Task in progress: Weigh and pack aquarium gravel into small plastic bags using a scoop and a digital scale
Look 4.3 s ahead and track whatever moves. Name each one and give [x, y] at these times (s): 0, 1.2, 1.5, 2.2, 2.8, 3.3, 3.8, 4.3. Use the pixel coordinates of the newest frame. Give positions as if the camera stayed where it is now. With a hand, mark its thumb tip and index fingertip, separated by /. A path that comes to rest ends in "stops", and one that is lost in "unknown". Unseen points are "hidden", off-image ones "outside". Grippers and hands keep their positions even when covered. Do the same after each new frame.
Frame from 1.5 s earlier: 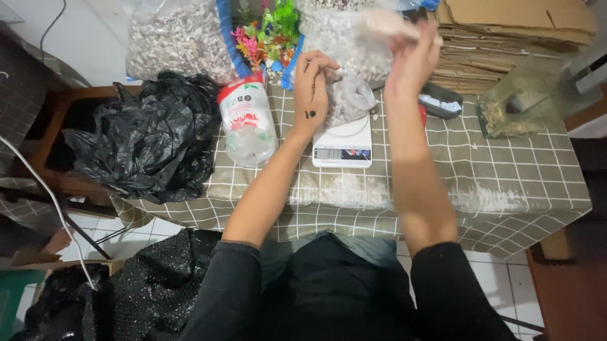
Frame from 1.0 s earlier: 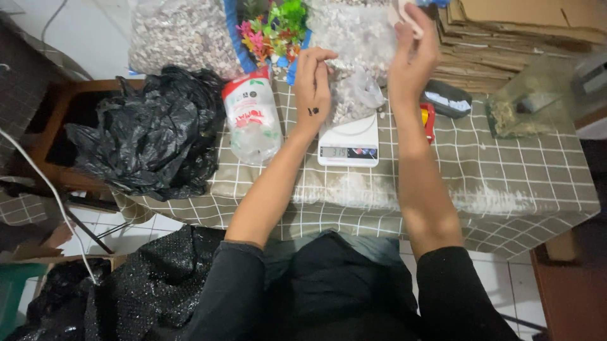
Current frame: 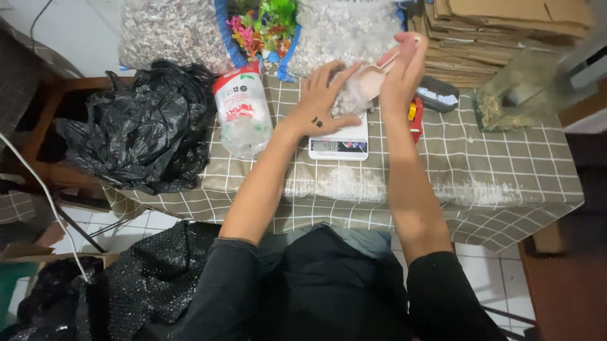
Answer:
pale pink plastic scoop: [377, 74] [380, 74] [387, 71] outside [402, 59] [384, 73] [380, 77] [372, 79]
left hand: [362, 121]/[361, 65] [366, 105]/[352, 85] [337, 74]/[346, 79] [288, 51]/[297, 47] [311, 53]/[323, 60] [331, 91]/[349, 79] [342, 88]/[353, 74] [334, 90]/[357, 84]
right hand: [412, 40]/[396, 39] [413, 52]/[402, 56] [425, 55]/[418, 61] outside [457, 42]/[438, 38] [412, 41]/[404, 52] [413, 55]/[400, 54] [399, 54]/[387, 58]

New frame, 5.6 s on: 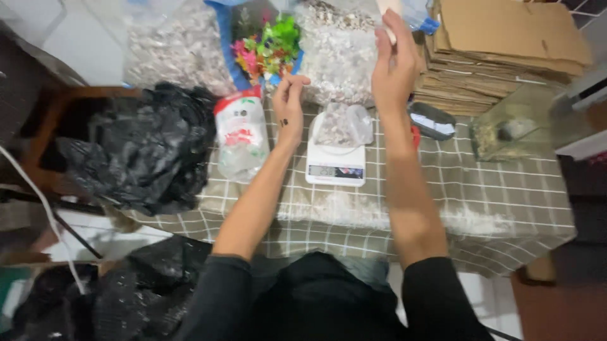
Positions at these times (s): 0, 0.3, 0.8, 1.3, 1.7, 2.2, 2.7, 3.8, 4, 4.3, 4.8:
pale pink plastic scoop: [389, 17] [391, 87] [378, 103] [373, 103] [374, 103] [371, 106] [376, 102] [400, 90] [394, 98] [386, 97] [400, 20]
left hand: [297, 80]/[307, 84] [331, 93]/[331, 106] [360, 125]/[334, 127] [330, 105]/[338, 111] [333, 137]/[343, 113] [348, 144]/[352, 104] [346, 128]/[336, 119] [332, 101]/[341, 103] [345, 114]/[347, 112] [341, 111]/[355, 102] [326, 97]/[334, 86]
right hand: [383, 35]/[383, 18] [446, 70]/[431, 60] [406, 70]/[400, 78] [400, 73]/[393, 81] [401, 72]/[392, 80] [397, 76]/[386, 84] [409, 81]/[404, 82] [457, 75]/[444, 63] [447, 74]/[433, 65] [429, 75]/[419, 70] [396, 35]/[398, 17]

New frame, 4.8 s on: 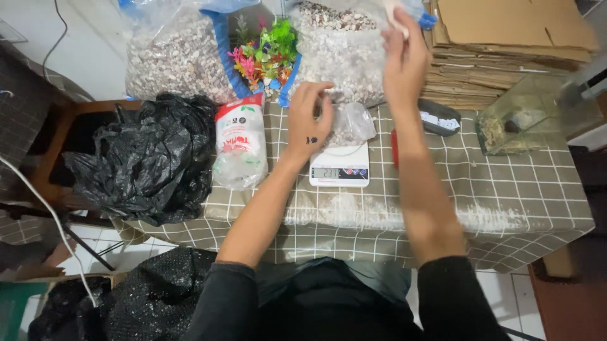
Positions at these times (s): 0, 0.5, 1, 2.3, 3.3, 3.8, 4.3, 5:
pale pink plastic scoop: [396, 16] [403, 87] [377, 103] [383, 103] [373, 25] [402, 84] [381, 99] [376, 101]
left hand: [326, 97]/[333, 86] [309, 87]/[318, 84] [349, 104]/[344, 108] [346, 122]/[344, 125] [301, 83]/[307, 85] [309, 85]/[316, 90] [352, 150]/[349, 110] [354, 136]/[354, 98]
right hand: [393, 31]/[394, 13] [460, 67]/[445, 57] [414, 76]/[402, 81] [428, 78]/[414, 84] [365, 20]/[366, 36] [458, 68]/[442, 60] [414, 68]/[403, 72] [405, 74]/[395, 83]

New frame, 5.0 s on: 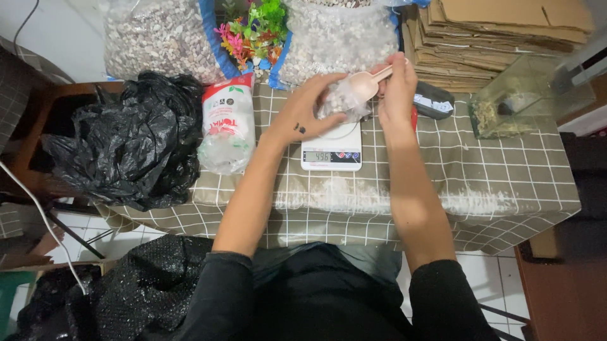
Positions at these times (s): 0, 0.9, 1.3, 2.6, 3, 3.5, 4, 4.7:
pale pink plastic scoop: [370, 81] [386, 71] [379, 15] [373, 82] [376, 84] [370, 86] [362, 86] [384, 81]
left hand: [346, 117]/[347, 77] [306, 67]/[310, 69] [277, 68]/[282, 67] [355, 124]/[349, 84] [340, 100]/[346, 80] [347, 101]/[353, 73] [348, 107]/[350, 68] [316, 90]/[329, 82]
right hand: [399, 53]/[389, 62] [441, 54]/[421, 59] [421, 3]/outside [417, 53]/[403, 48] [422, 58]/[409, 51] [406, 57]/[396, 56] [388, 62]/[379, 66] [432, 62]/[418, 59]

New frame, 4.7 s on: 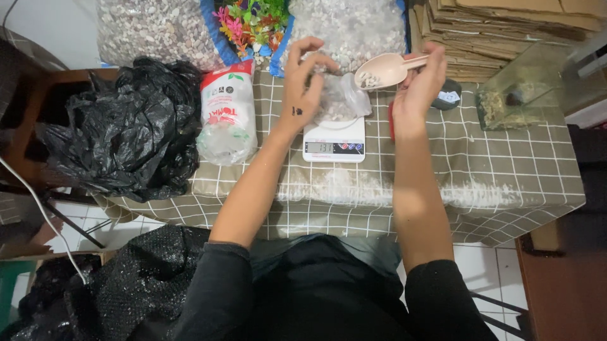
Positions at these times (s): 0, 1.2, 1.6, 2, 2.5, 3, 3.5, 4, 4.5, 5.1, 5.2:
pale pink plastic scoop: [389, 69] outside [405, 27] [411, 30] [418, 31] [428, 47] [404, 72] [390, 74] [389, 71] [378, 67] [376, 70]
small clear bag of gravel: [342, 98] [342, 98] [352, 99] [341, 69] [354, 95] [354, 95] [353, 97] [351, 97] [347, 97] [346, 89] [346, 91]
left hand: [319, 77]/[334, 70] [309, 53]/[312, 41] [364, 88]/[359, 85] [355, 39]/[359, 32] [334, 49]/[339, 25] [338, 75]/[340, 55] [355, 114]/[357, 80] [335, 81]/[351, 75] [353, 63]/[350, 72] [353, 117]/[346, 64] [351, 117]/[346, 66]
right hand: [441, 49]/[425, 46] [396, 11]/outside [428, 30]/[419, 24] [438, 31]/[426, 26] [450, 33]/[439, 30] [490, 42]/[479, 32] [464, 42]/[441, 35] [436, 45]/[414, 44] [444, 41]/[426, 46] [412, 43]/[402, 48] [409, 43]/[398, 50]

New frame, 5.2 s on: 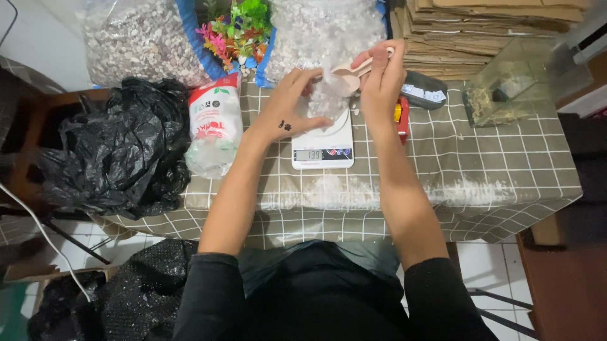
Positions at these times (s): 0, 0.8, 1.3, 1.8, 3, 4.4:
pale pink plastic scoop: [353, 75] [342, 78] [361, 72] [381, 67] [358, 10] [351, 85]
left hand: [333, 123]/[325, 73] [320, 115]/[324, 61] [320, 92]/[324, 90] [307, 95]/[311, 86] [276, 64]/[281, 58] [318, 75]/[322, 78]
right hand: [381, 47]/[373, 54] [379, 47]/[369, 60] [409, 45]/[392, 55] [436, 46]/[419, 54] [361, 21]/[357, 6] [385, 57]/[374, 67]

